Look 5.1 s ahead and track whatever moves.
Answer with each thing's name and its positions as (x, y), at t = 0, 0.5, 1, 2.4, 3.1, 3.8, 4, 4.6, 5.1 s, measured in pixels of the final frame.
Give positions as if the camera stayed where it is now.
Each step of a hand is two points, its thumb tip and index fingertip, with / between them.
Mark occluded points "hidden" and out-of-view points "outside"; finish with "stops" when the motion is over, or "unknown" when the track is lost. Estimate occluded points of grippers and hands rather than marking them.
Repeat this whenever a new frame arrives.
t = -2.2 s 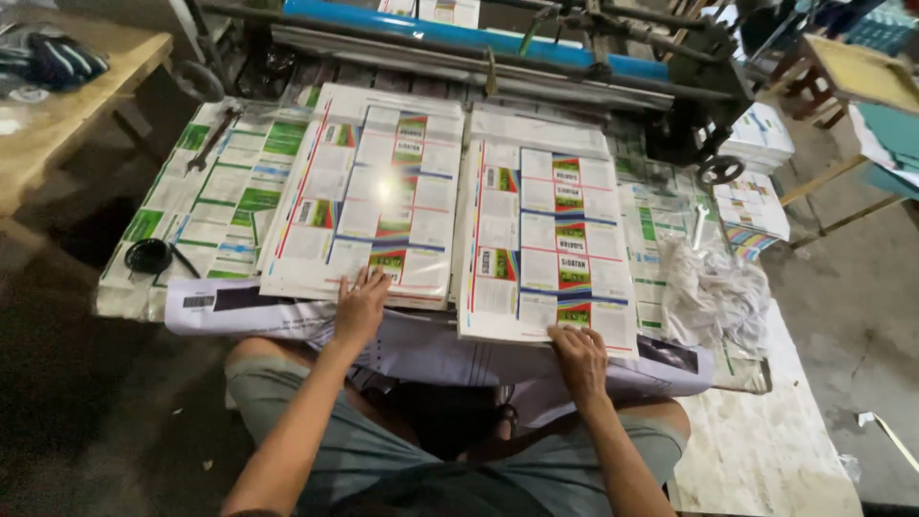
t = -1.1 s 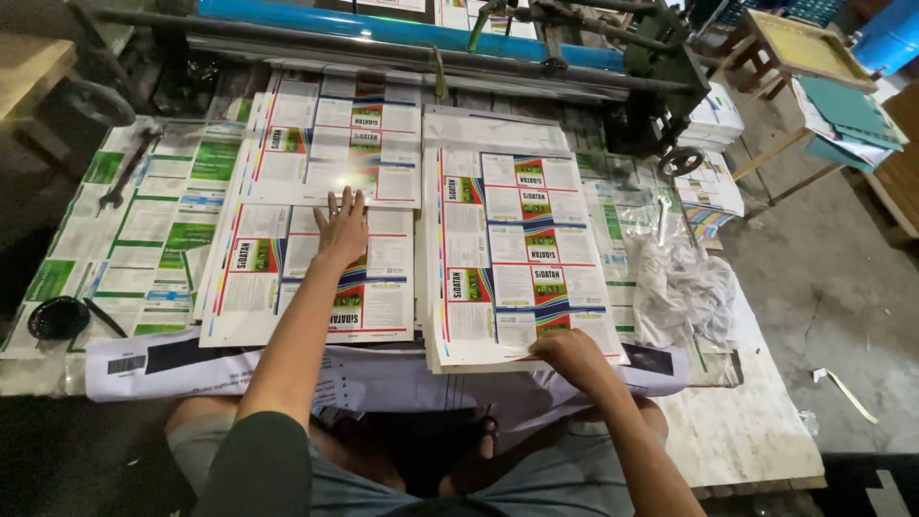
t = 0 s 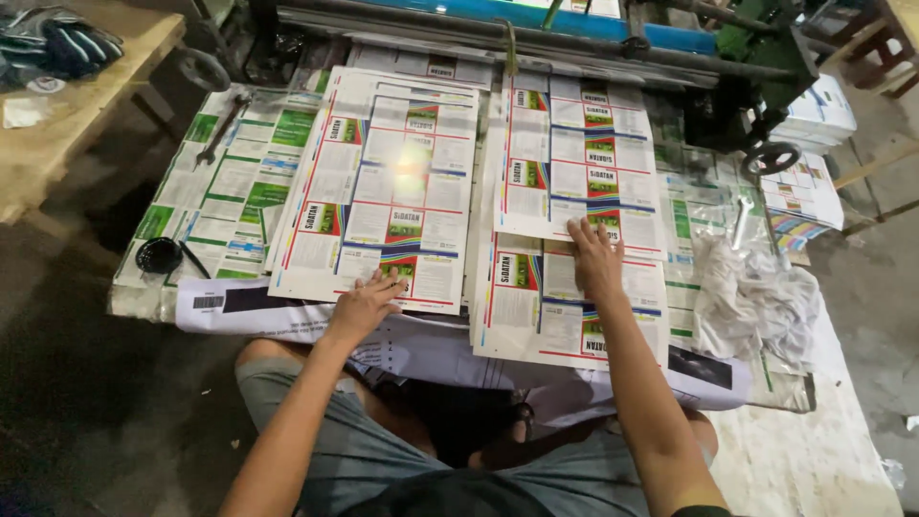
printed packaging sheet: (577, 155) (576, 130) (576, 130) hidden hidden hidden hidden hidden hidden
printed packaging sheet: (385, 194) (377, 189) (359, 219) (421, 120) (410, 94) hidden hidden hidden hidden
printed packaging sheet: (567, 294) (567, 294) (574, 243) (599, 235) (586, 193) (591, 141) (584, 127) (584, 127) hidden
printed packaging sheet: hidden hidden (391, 271) (391, 271) (391, 271) (385, 197) (377, 206) (375, 199) (402, 146)
printed packaging sheet: hidden hidden hidden hidden (565, 313) (565, 313) (565, 313) (564, 246) (572, 244)
left hand: (397, 313)/(404, 281) (394, 310)/(400, 298) (374, 267)/(379, 260) (427, 201)/(424, 174) (396, 322)/(394, 280) (387, 302)/(395, 285) (372, 289)/(374, 268) (387, 281)/(392, 262) (405, 227)/(409, 209)
right hand: (570, 246)/(569, 223) (546, 244)/(557, 215) (563, 353)/(554, 335) (575, 343)/(574, 315) (579, 283)/(576, 263) (570, 220)/(578, 195) (540, 307)/(555, 265) (573, 356)/(565, 346) (575, 361)/(574, 335)

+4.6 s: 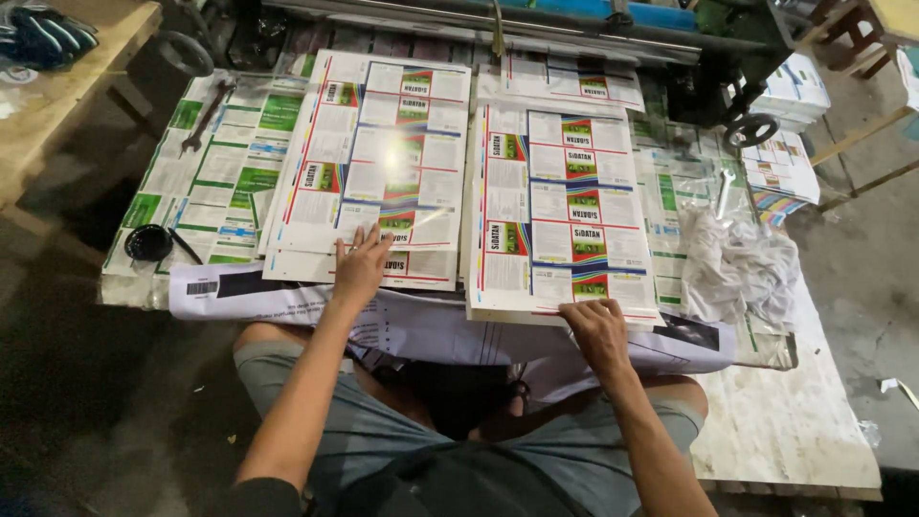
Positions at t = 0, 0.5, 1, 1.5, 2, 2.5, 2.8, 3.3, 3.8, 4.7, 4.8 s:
printed packaging sheet: (376, 151) (400, 107) (406, 86) (418, 55) (418, 55) hidden hidden hidden hidden hidden hidden
printed packaging sheet: (560, 204) (567, 210) (565, 198) (569, 177) (575, 131) (571, 115) (562, 86) (562, 86) hidden hidden hidden
printed packaging sheet: (388, 267) (388, 267) (388, 267) (388, 267) (388, 267) (381, 167) (377, 168) (380, 145) (395, 101) (411, 50) (411, 50)
printed packaging sheet: hidden hidden hidden (566, 239) (566, 239) (566, 239) (566, 239) (557, 199) (562, 171) (560, 152) (562, 146)
left hand: (386, 252)/(391, 234) (402, 200)/(406, 183) (403, 191)/(401, 162) (400, 294)/(396, 259) (394, 288)/(396, 257) (386, 268)/(388, 259) (387, 271)/(386, 266) (398, 243)/(392, 222) (409, 195)/(405, 189) (397, 287)/(397, 251) (395, 284)/(397, 250)
right hand: (570, 319)/(562, 311) (572, 324)/(570, 298) (579, 304)/(571, 278) (569, 297)/(563, 270) (571, 220)/(570, 201) (564, 203)/(567, 179) (539, 322)/(554, 278) (577, 318)/(561, 307) (562, 314)/(574, 309) (559, 281)/(557, 259) (561, 265)/(558, 244)

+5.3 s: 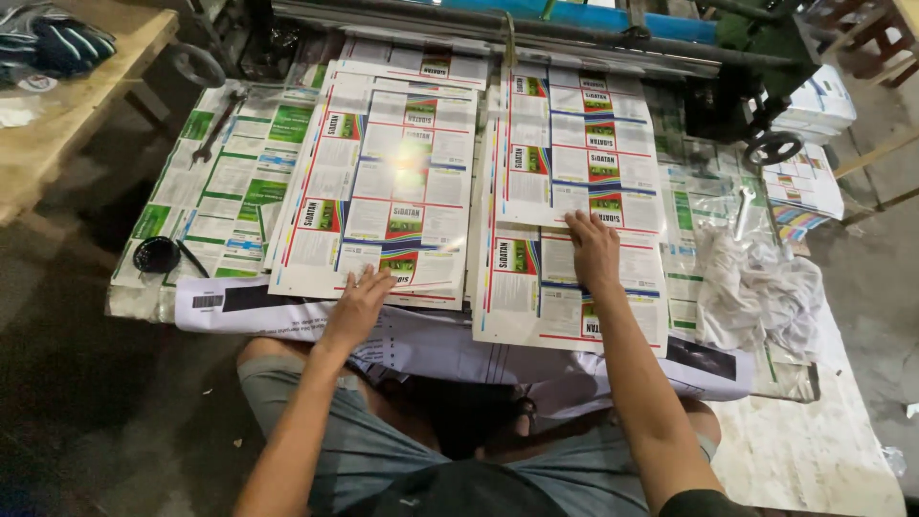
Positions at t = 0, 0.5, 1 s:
printed packaging sheet: (577, 146) (573, 111) (573, 111)
printed packaging sheet: (382, 191) (386, 196) (384, 160)
left hand: (384, 294)/(391, 279) (377, 296)/(395, 266) (387, 258)/(403, 229)
right hand: (570, 231)/(567, 215) (553, 296)/(562, 260) (568, 340)/(557, 317)

